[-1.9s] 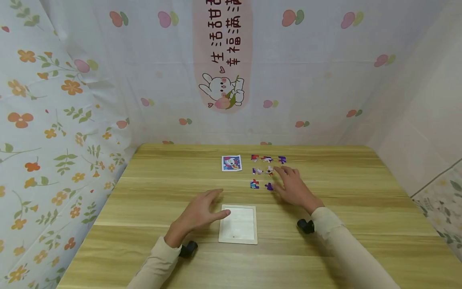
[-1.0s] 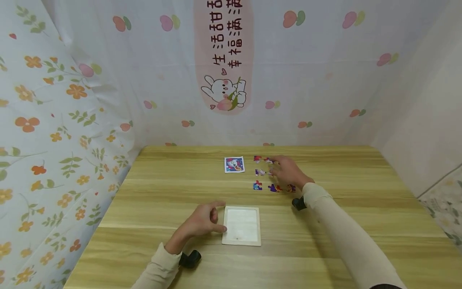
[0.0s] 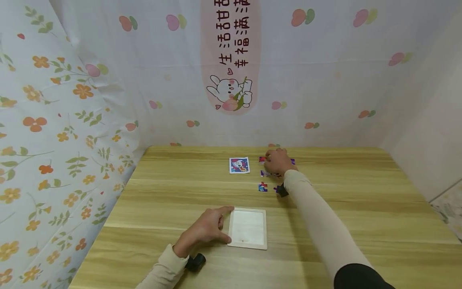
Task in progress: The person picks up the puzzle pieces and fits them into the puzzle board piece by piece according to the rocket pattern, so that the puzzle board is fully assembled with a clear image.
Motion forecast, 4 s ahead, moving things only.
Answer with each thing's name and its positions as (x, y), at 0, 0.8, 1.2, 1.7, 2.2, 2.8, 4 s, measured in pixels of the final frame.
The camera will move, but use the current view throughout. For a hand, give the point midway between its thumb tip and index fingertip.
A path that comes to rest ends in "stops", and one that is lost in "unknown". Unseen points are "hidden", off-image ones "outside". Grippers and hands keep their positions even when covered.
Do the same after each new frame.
red corner puzzle piece: (262, 159) (262, 160) (263, 162) (259, 174) (247, 195) (240, 209) (239, 215)
right hand: (269, 159) (269, 160) (269, 160) (264, 172) (253, 191) (245, 206) (244, 211)

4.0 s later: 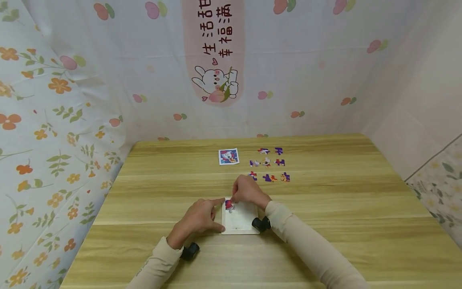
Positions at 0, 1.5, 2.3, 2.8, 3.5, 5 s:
red, white and purple edge puzzle piece: (263, 151) (263, 151) (263, 151) (263, 151) (263, 150) (259, 176)
right hand: (234, 201) (235, 199) (258, 159) (266, 152) (268, 151) (264, 174)

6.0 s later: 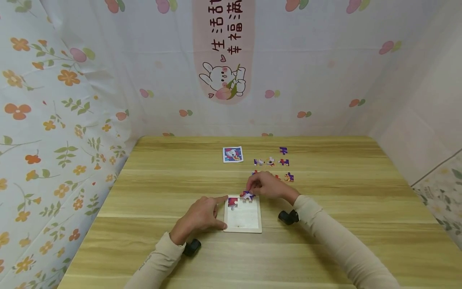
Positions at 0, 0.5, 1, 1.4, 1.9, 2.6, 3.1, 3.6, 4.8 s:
right hand: (252, 193) (248, 197) (245, 199) (243, 203) (244, 205) (244, 205) (254, 186) (274, 164) (290, 151)

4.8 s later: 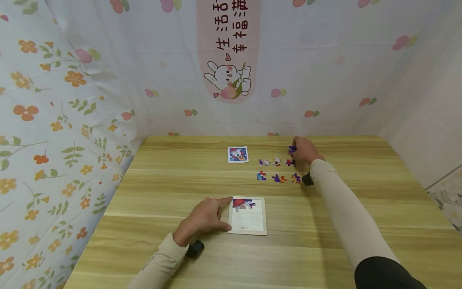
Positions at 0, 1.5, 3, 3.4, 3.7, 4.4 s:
purple corner puzzle piece: (292, 149) (278, 171) (257, 205) stops
right hand: (296, 151) (283, 169) (263, 202) (262, 205) (261, 206) (264, 185)

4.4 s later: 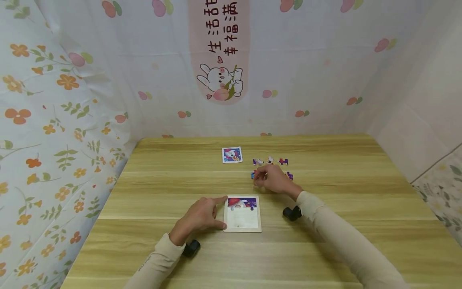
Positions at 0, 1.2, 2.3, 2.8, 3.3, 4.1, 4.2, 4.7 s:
white and purple edge puzzle piece: (258, 161) (257, 162) (252, 172) (245, 181) (239, 194) (232, 209) stops
right hand: (257, 184) (263, 163) (256, 171) (251, 181) (245, 193) (238, 208) (238, 209) (235, 214)

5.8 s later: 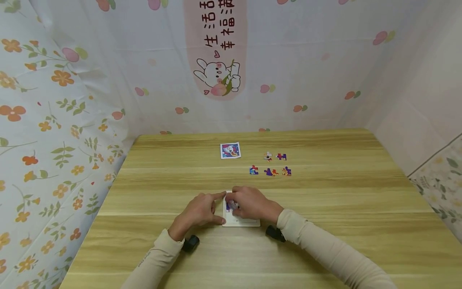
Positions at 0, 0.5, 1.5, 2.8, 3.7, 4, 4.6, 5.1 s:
white multicolored center puzzle piece: (269, 156) (269, 156) hidden (268, 154) (269, 161) (266, 165) (254, 185) (245, 203)
right hand: (231, 208) (232, 210) (263, 168) (271, 158) (274, 159) (271, 162) (259, 184) (249, 199)

